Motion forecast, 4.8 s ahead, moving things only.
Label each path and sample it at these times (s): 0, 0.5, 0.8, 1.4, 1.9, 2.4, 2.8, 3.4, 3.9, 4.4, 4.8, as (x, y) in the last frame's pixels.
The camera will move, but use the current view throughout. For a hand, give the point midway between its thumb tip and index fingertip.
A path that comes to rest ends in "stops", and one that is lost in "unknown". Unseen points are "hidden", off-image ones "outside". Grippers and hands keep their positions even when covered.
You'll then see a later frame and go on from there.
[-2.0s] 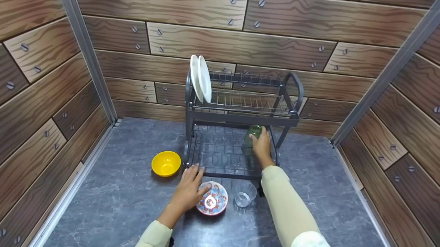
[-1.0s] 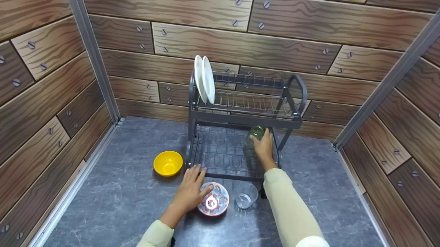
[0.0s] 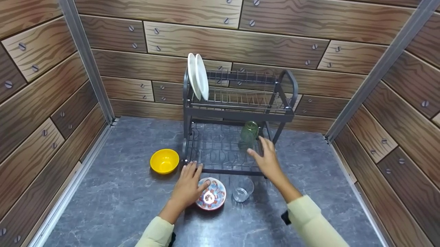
clear drinking glass: (242, 190) (242, 190) (242, 190) (242, 192) (240, 180) (239, 184) (236, 176) (221, 150) (218, 145) (215, 136) (215, 130)
left hand: (212, 175) (212, 176) (213, 175) (213, 175) (225, 177) (237, 182) (235, 174) (232, 151) (228, 144) (227, 137) (225, 130)
right hand: (259, 146) (250, 181) (247, 186) (249, 185) (255, 177) (257, 183) (262, 176) (258, 176) stops

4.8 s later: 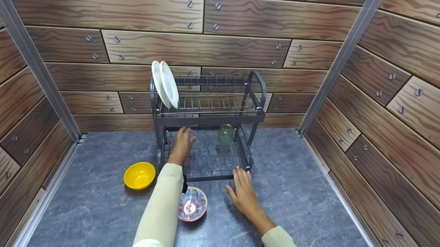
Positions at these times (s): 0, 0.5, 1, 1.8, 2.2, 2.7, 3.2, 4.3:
left hand: (200, 135) (198, 134) (199, 133) (195, 141) (191, 158) (187, 183) (187, 197) (189, 203)

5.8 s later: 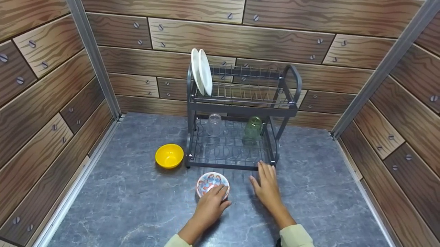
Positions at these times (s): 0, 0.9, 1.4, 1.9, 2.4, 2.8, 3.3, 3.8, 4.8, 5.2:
red and blue patterned bowl: (212, 187) (209, 185) (204, 184) (206, 181) (221, 173) (232, 157) (251, 145) (262, 146) (268, 148) (268, 149)
left hand: (235, 195) (231, 189) (226, 184) (226, 182) (233, 168) (241, 153) (257, 140) (268, 140) (275, 143) (276, 143)

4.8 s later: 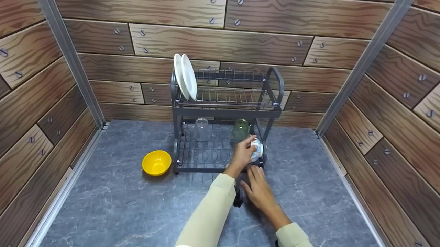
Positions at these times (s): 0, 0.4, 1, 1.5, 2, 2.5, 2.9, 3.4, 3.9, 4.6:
yellow bowl: (157, 163) (157, 163) (157, 163) (157, 163) (157, 163) (157, 163) (155, 163) (156, 166) (168, 164) (200, 158)
left hand: (262, 144) (262, 144) (251, 143) (216, 157) (181, 161) (176, 169) (174, 172) (167, 167) (176, 162) (205, 153)

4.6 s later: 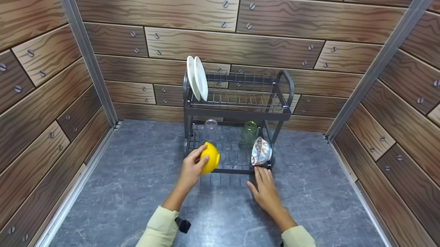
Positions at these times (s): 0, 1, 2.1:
yellow bowl: (210, 158) (241, 149) (253, 151)
left hand: (214, 153) (246, 146) (258, 148)

